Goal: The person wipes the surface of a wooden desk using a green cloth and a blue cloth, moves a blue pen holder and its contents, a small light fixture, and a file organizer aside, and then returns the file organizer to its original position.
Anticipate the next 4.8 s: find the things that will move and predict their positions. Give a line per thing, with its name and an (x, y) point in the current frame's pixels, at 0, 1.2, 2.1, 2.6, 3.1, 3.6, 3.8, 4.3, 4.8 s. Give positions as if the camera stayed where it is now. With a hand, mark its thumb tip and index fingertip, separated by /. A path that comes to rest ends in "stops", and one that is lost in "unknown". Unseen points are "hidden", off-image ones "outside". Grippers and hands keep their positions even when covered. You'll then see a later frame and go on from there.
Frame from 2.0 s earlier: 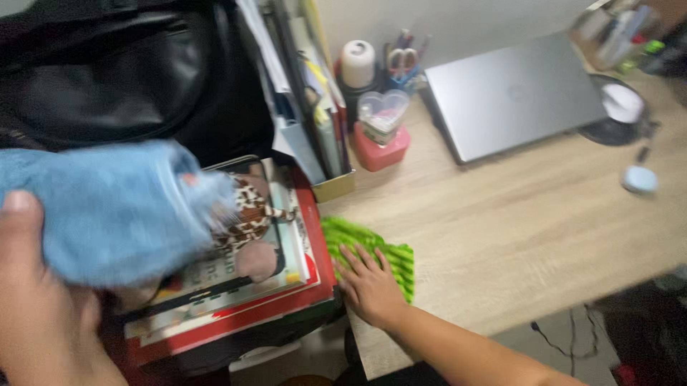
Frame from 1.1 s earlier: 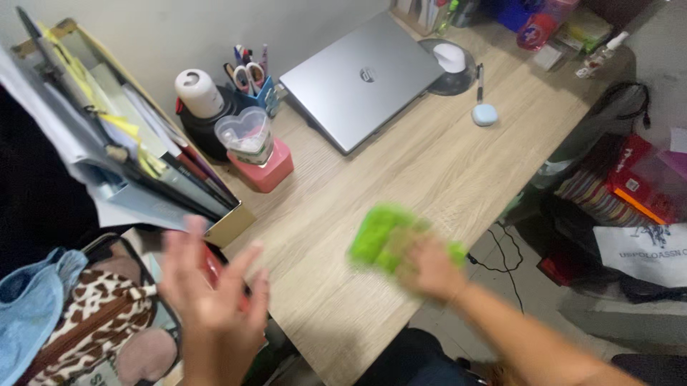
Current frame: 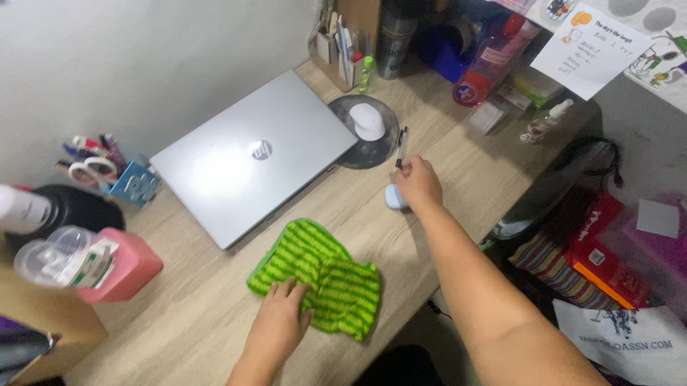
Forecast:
blue pen holder: (133, 183) (133, 183) (123, 201) (137, 227) (249, 321) (283, 363) (298, 357) (322, 323) (321, 316)
black and clear pen: (401, 147) (88, 159) (100, 162) (127, 198) (161, 243) (207, 306) (215, 306) (286, 252) (307, 236)
bunch of assorted pens: (94, 157) (94, 157) (84, 169) (102, 208) (209, 314) (198, 330) (203, 339) (288, 279) (309, 256)
white-handled scissors: (92, 172) (92, 172) (101, 183) (141, 210) (235, 317) (241, 309) (249, 308) (303, 257) (318, 245)
left hand: (311, 312)/(307, 282) (211, 294)/(208, 297) (211, 296)/(210, 301) (214, 301)/(207, 293) (252, 330)/(221, 298) (267, 376)/(262, 302) (282, 364)/(292, 308) (314, 304)/(326, 295) (318, 294)/(329, 295)
right hand: (395, 174)/(405, 167) (78, 176)/(93, 163) (106, 205)/(124, 135) (130, 240)/(161, 159) (234, 351)/(237, 259) (238, 338)/(220, 282) (259, 320)/(222, 266) (303, 256)/(285, 238) (324, 240)/(301, 222)

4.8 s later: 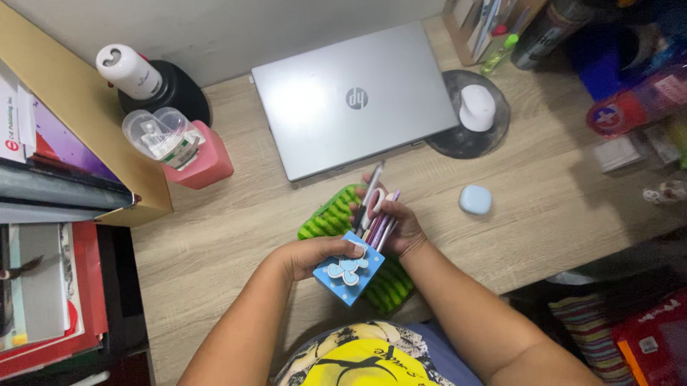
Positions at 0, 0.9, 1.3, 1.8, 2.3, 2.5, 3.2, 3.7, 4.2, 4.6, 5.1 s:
green striped cloth: (354, 244) (354, 244) (354, 244) (354, 244) (354, 244) (354, 244) (354, 244) (354, 244) (343, 251) (352, 247) (354, 214)
blue pen holder: (349, 268) (303, 254) (308, 250) (307, 245) (310, 241) (312, 240) (309, 234) (296, 233) (271, 225) (258, 236) (263, 245)
black and clear pen: (369, 193) (399, 164) (397, 169) (380, 164) stops
bunch of assorted pens: (377, 217) (375, 204) (364, 209) (354, 214) (336, 219) stops
white-handled scissors: (374, 206) hidden hidden (380, 179) stops
red box cutter: hidden (384, 224) (395, 232) (392, 236) (401, 240) stops
white pen: hidden hidden hidden (344, 230) (341, 246) stops
left hand: (357, 250)/(364, 254) (298, 289)/(307, 234) (304, 283)/(305, 228) (306, 275)/(303, 226) (313, 273)/(308, 224) (313, 271)/(309, 221) (308, 265)/(309, 214) (298, 266)/(291, 211) (265, 249)/(262, 205) (265, 268)/(243, 220) (260, 271)/(251, 229)
right hand: (384, 204)/(367, 177) (400, 175)/(402, 165) (397, 178)/(404, 172) (413, 174)/(422, 169) (408, 191)/(431, 176) (395, 201)/(410, 185) (341, 250)/(328, 244) (436, 188)/(437, 178) (352, 252)/(345, 243) (337, 240)/(335, 228) (385, 185)/(368, 171)

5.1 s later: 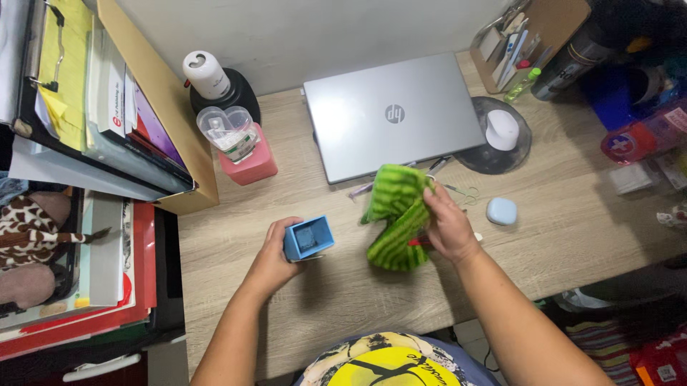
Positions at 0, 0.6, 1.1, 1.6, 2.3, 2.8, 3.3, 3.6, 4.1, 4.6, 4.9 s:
green striped cloth: (397, 214) (397, 191) (347, 218) (339, 285) (349, 267) (337, 253) (327, 265) (361, 253) (376, 247) (339, 257) (346, 258)
blue pen holder: (308, 238) (312, 232) (319, 224) (338, 219) (341, 212) (340, 215) (336, 214) (275, 206) (285, 231) (324, 233) (337, 223)
left hand: (303, 263)/(299, 222) (308, 257)/(299, 215) (325, 245)/(321, 206) (320, 199)/(330, 178) (325, 192)/(334, 173) (321, 186)/(334, 175) (324, 194)/(332, 174) (240, 180)/(271, 177) (257, 201)/(300, 190) (297, 209)/(322, 199) (323, 199)/(337, 187)
right hand: (428, 190)/(411, 177) (444, 163)/(416, 152) (326, 278)/(332, 246) (350, 274)/(325, 235) (348, 265)/(326, 226) (340, 271)/(326, 234) (339, 267)/(317, 230) (384, 266)/(347, 223) (400, 217)/(369, 213) (333, 295)/(334, 267) (336, 283)/(322, 258)

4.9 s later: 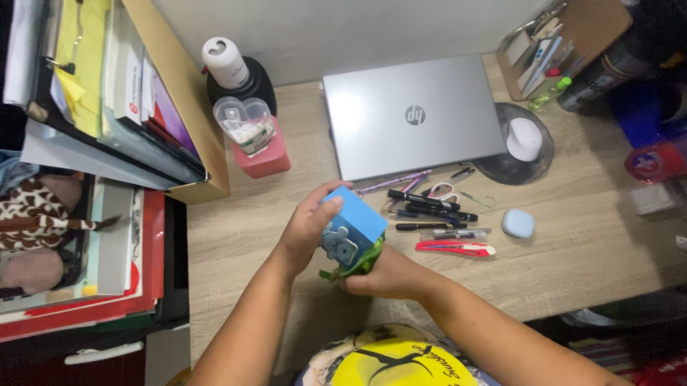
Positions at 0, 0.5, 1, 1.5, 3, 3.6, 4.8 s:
green striped cloth: (357, 264) (365, 258) (358, 263) (367, 254) (377, 257) stops
blue pen holder: (350, 227) (360, 215) (344, 232) (298, 188) hidden (337, 217) (332, 218)
bunch of assorted pens: (429, 209) (429, 209) (429, 209) (429, 209) (347, 191) (321, 210) (324, 210)
left hand: (338, 203)/(351, 190) (345, 195)/(358, 172) (323, 204)/(338, 196) (270, 198)/(287, 187) (359, 207)/(351, 176) (337, 205)/(325, 195) (344, 221)/(328, 193)
right hand: (346, 288)/(332, 261) (370, 275)/(342, 237) (354, 282)/(337, 260) (366, 285)/(352, 244) (393, 196)/(396, 162) (426, 219)/(424, 204) (339, 225)/(328, 185)

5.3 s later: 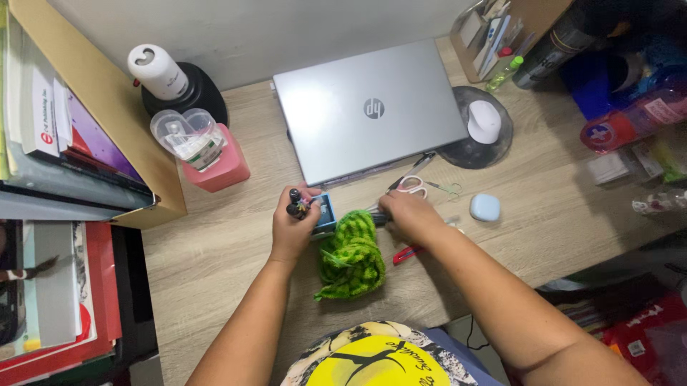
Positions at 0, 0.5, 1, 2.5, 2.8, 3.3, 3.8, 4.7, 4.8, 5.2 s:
white pen: (435, 222) (435, 222) (435, 222) (435, 222) (435, 222) (435, 222) (419, 226) (420, 209) (420, 200) (389, 165)
left hand: (318, 202)/(309, 201) (316, 198)/(305, 186) (314, 215)/(295, 175) (310, 208)/(305, 201) (305, 208)/(306, 201) (318, 216)/(282, 181) (319, 202)/(313, 188) (317, 194)/(310, 186) stops
right hand: (392, 227)/(387, 212) (378, 187)/(378, 177) (333, 191)/(329, 176) (341, 187)/(332, 167) (315, 206)/(311, 202) (341, 219)/(331, 195) (436, 225)/(434, 217) (427, 220)/(424, 213) (428, 212)/(426, 207) (406, 180)/(399, 173)

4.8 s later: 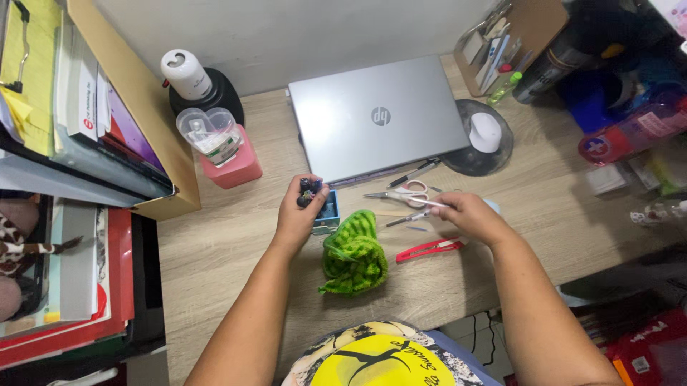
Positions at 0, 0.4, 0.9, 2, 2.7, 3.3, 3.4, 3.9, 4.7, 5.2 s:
bunch of assorted pens: (308, 192) (309, 190) (305, 191) (316, 190) (319, 191) (319, 191) (318, 191) (322, 190) stops
white-handled scissors: (404, 194) (404, 194) (404, 194) (404, 194) (404, 194) (404, 194) (404, 194) (400, 194) (396, 194) (394, 179)
white pen: (424, 200) (396, 163) (345, 174) hidden hidden hidden hidden hidden hidden hidden
left hand: (327, 190)/(320, 182) (327, 188)/(320, 180) (323, 198)/(316, 179) (331, 203)/(319, 168) (332, 203)/(320, 167) (341, 194)/(323, 172) (341, 195)/(323, 172) (330, 207)/(324, 165) (337, 195)/(326, 169) (329, 186)/(323, 167)
right hand: (432, 213)/(430, 208) (412, 178)/(405, 172) (353, 200)/(348, 195) (371, 191)/(371, 186) (332, 180)/(339, 176) (412, 210)/(410, 199) (428, 227)/(429, 219) (376, 201)/(381, 196) (406, 207)/(408, 178) (409, 190)/(392, 164)

